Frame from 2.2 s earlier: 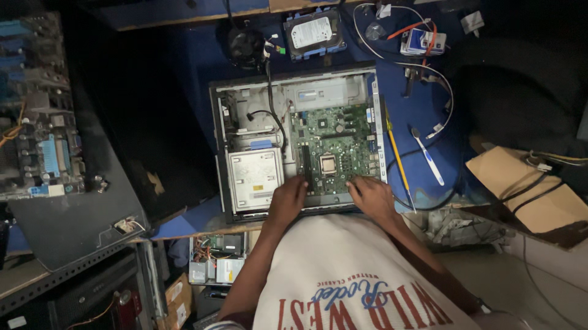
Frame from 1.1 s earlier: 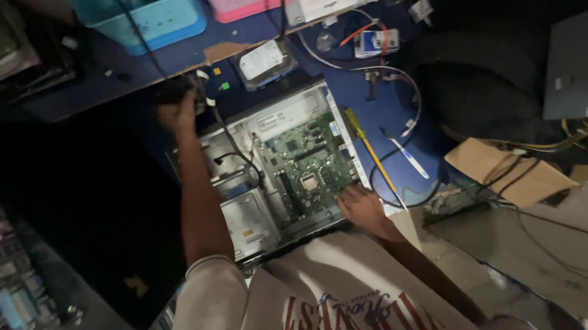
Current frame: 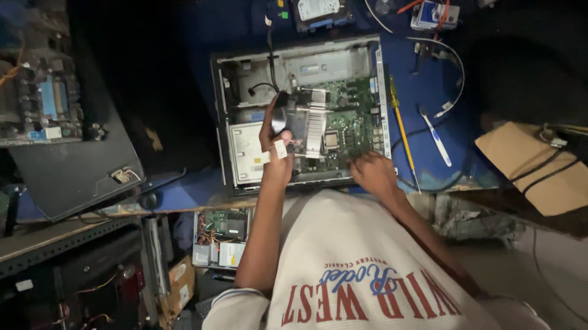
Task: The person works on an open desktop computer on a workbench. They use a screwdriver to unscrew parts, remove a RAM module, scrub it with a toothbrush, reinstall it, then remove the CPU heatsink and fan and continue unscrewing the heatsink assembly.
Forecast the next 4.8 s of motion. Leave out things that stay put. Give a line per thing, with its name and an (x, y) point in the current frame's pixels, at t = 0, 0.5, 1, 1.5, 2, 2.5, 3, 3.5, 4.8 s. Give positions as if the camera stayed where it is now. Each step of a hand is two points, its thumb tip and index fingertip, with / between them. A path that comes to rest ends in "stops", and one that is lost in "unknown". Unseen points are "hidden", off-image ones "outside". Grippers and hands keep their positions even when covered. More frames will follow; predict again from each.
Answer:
CPU heatsink with black fan: (300, 122) (308, 120) (309, 123) (342, 146) (346, 151) (350, 157) (376, 173) (378, 198) (362, 183)
left hand: (288, 138)/(278, 106) (318, 128)/(278, 96) (330, 139)/(279, 95) (350, 170)/(319, 122) (358, 178)/(337, 136) (365, 191)/(336, 157) (376, 245)/(330, 185) (369, 244)/(338, 154) (350, 225)/(334, 156)
right hand: (350, 161)/(360, 168) (352, 162)/(361, 166) (352, 161)/(359, 165) (357, 175)/(366, 109) (366, 181)/(368, 113) (362, 196)/(378, 119) (419, 191)/(377, 136) (434, 174)/(378, 161) (397, 157)/(362, 155)

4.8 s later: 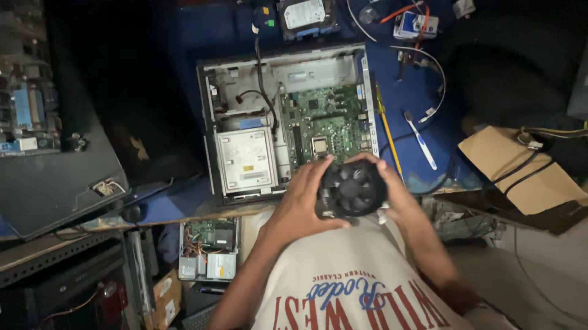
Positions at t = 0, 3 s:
CPU heatsink with black fan: (353, 189) (324, 142)
right hand: (387, 161)/(352, 161) (339, 151)/(348, 110)

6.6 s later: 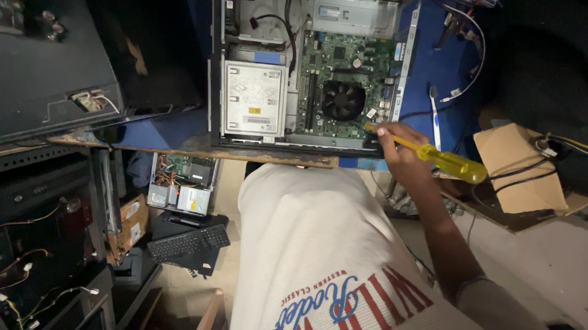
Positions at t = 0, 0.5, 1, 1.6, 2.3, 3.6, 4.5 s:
CPU heatsink with black fan: (343, 100) (343, 100) (343, 100) (343, 100) (343, 100) (360, 116) (385, 122)
long yellow screwdriver: (424, 152) (426, 144) (426, 140) (434, 112) (439, 118) stops
black and green screwdriver: hidden hidden hidden (242, 156) (347, 138) (413, 102) (502, 195)
right hand: (383, 131)/(382, 127) (381, 134)/(385, 130) (393, 130)/(392, 124) (421, 112)/(432, 112) (355, 149)/(357, 135) (390, 100)/(392, 113) (549, 215)/(564, 203)

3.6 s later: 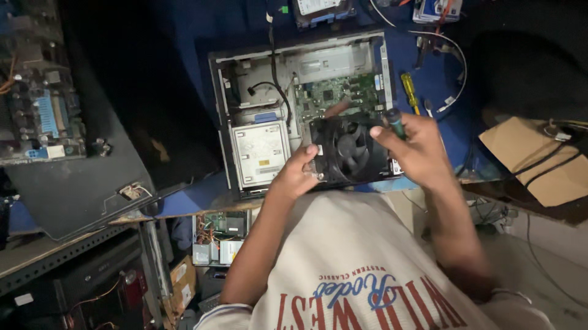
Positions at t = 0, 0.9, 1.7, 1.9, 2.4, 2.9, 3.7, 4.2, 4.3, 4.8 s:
CPU heatsink with black fan: (349, 149) (356, 157) (365, 155) (367, 157) (372, 160) (363, 143) (324, 147) (338, 150) stops
black and green screwdriver: (396, 126) (505, 193) (488, 195) (487, 196) (489, 205) (461, 178) (382, 169) (372, 184) (374, 185) (368, 185)
left hand: (313, 150)/(344, 110) (341, 144)/(340, 98) (349, 138)/(352, 100) (349, 140)/(351, 99) (356, 144)/(354, 100) (350, 128)/(350, 92) (323, 129)/(322, 116) (341, 131)/(341, 124) stops
right hand: (374, 129)/(381, 139) (558, 204)/(569, 189) (510, 202)/(534, 188) (510, 204)/(513, 185) (514, 201)/(517, 195) (483, 170)/(497, 159) (380, 169)/(380, 169) (372, 190)/(356, 178) (376, 192)/(363, 178) (369, 196)/(363, 177)

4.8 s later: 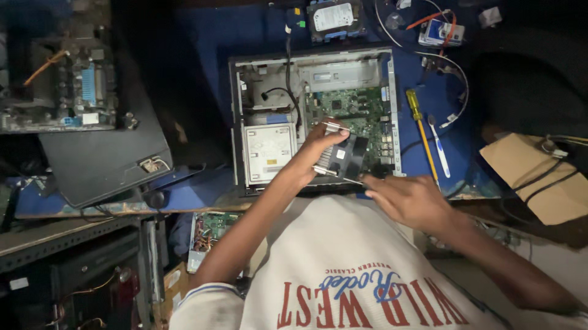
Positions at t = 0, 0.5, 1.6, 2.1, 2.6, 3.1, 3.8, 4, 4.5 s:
CPU heatsink with black fan: (342, 153) (339, 158) (324, 152) (329, 153) (326, 150) (323, 142) (324, 138) (326, 139) (322, 136)
black and green screwdriver: (371, 186) (371, 187) (359, 178) (366, 183) (366, 178) (359, 170) (362, 166) (363, 170) (367, 164)
left hand: (346, 134)/(346, 128) (342, 138)/(342, 132) (321, 131)/(323, 121) (329, 133)/(330, 125) (326, 131)/(327, 122) (323, 123)/(323, 115) (324, 116)/(324, 108) (326, 120)/(326, 110) (321, 115)/(321, 105)
right hand: (372, 197)/(367, 177) (372, 197)/(354, 190) (371, 182)/(357, 170) (371, 192)/(349, 191) (363, 185)/(354, 174) (371, 180)/(355, 165) (374, 176)/(357, 164) (362, 182)/(355, 166) (370, 173)/(361, 157)

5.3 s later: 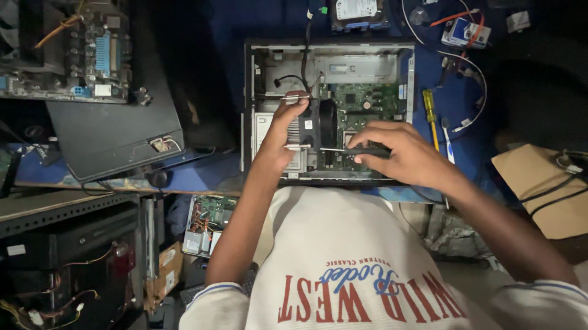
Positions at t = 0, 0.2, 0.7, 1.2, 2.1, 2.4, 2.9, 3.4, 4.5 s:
CPU heatsink with black fan: (311, 124) (310, 123) (312, 122) (318, 123) (305, 123) (295, 122) (289, 122) stops
black and green screwdriver: (357, 151) (358, 151) (364, 151) (370, 148) (426, 126) (363, 154) (343, 153) (342, 152) hidden
left hand: (305, 104)/(306, 97) (303, 103)/(304, 95) (306, 101)/(306, 95) (309, 102)/(313, 100) (284, 102)/(298, 103) (273, 103)/(284, 101) (265, 105)/(278, 101) stops
right hand: (356, 161)/(352, 146) (359, 161)/(355, 146) (365, 161)/(360, 146) (372, 159)/(365, 144) (428, 137)/(424, 121) (360, 159)/(359, 150) (340, 157)/(339, 150) (339, 156)/(337, 149) (568, 10)/outside

